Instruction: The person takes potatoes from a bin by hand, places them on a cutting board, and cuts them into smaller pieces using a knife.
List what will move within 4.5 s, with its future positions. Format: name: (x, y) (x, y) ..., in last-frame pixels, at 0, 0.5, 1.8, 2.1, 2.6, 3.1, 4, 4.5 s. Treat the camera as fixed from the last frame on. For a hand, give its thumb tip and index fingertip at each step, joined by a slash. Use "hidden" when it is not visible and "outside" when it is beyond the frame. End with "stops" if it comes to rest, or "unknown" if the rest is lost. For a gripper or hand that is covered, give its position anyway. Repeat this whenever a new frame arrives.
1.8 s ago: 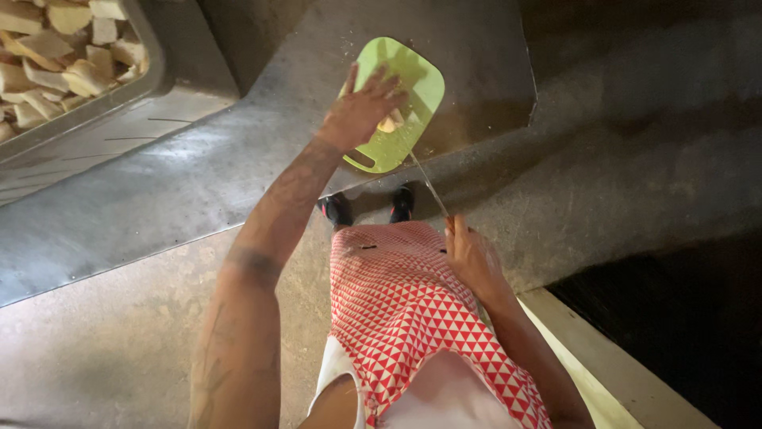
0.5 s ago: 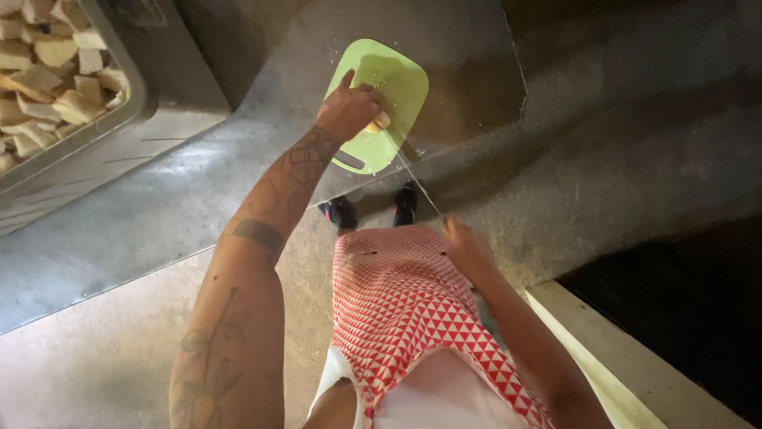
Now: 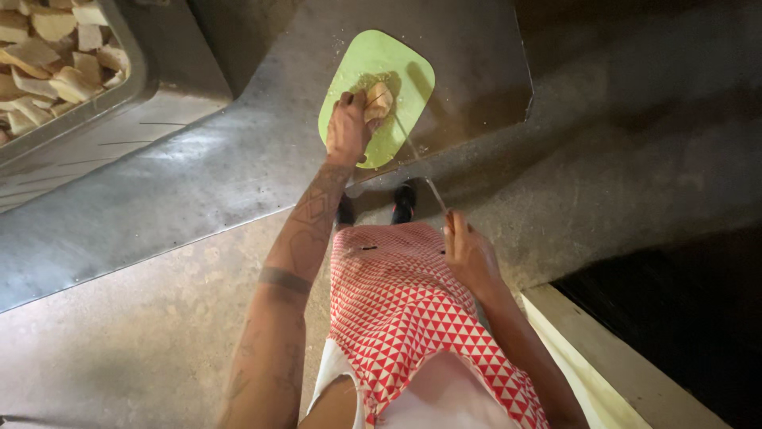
long knife with brown handle: (425, 176) (400, 138) (420, 184) (405, 158) (397, 155) (462, 191) (500, 168) (466, 126)
pale potato chunk cut into pieces: (376, 101) (380, 100) (385, 102) (384, 103) (386, 101) (388, 93) (391, 72) hidden
left hand: (376, 124)/(365, 99) (370, 117)/(370, 105) (367, 118)/(366, 105) (365, 123)/(371, 113) (365, 118)/(368, 110) (408, 119)/(370, 66) (403, 72)/(409, 78) (23, 21)/(14, 6)
right hand: (448, 229)/(452, 212) (417, 174)/(426, 175) (439, 230)/(447, 226) (420, 196)/(429, 197) (411, 193)/(419, 189) (475, 255)/(481, 247) (492, 234)/(496, 225) (467, 199)/(476, 199)

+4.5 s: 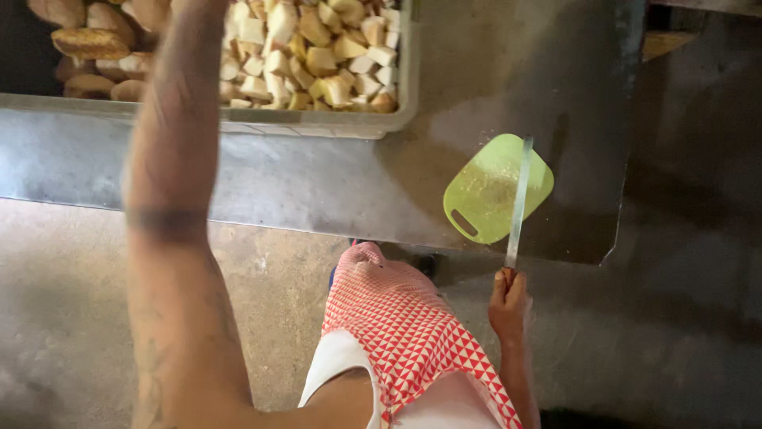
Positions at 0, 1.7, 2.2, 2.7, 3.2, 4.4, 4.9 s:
long knife with brown handle: (518, 214) outside (496, 218) (472, 203) (472, 202) (483, 226) (473, 222)
round golden-brown potato: hidden outside (452, 149) (457, 152) (454, 154) (465, 159) (445, 169)
left hand: (240, 5)/outside outside (457, 168)/(447, 130) (456, 160)/(453, 128) (453, 161)/(453, 139) (467, 158)/(463, 141) (446, 191)/(443, 152)
right hand: (499, 275)/(505, 278) (709, 269)/(706, 264) (488, 280)/(492, 278) (467, 247)/(473, 242) (469, 245)/(475, 240) (475, 277)/(478, 277) (471, 277)/(475, 274)

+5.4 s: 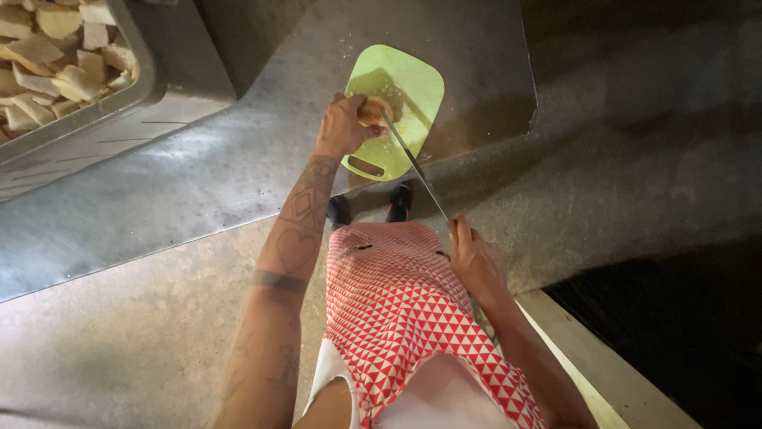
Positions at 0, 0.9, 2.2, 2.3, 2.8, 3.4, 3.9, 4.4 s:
long knife with brown handle: (420, 174) (415, 179) (391, 143) (377, 109) (419, 180) (393, 148) (375, 111) (414, 148)
left hand: (382, 133)/(368, 105) (376, 140)/(362, 94) (371, 135)/(354, 93) (371, 133)/(353, 92) (367, 131)/(352, 91) (368, 129)/(358, 101) (368, 131)/(358, 106) (360, 137)/(361, 97)
right hand: (454, 236)/(461, 219) (445, 240)/(457, 215) (414, 190)/(419, 187) (402, 170)/(410, 172) (433, 219)/(438, 217) (407, 189)/(415, 189) (398, 177)/(406, 177) (430, 191)/(437, 190)

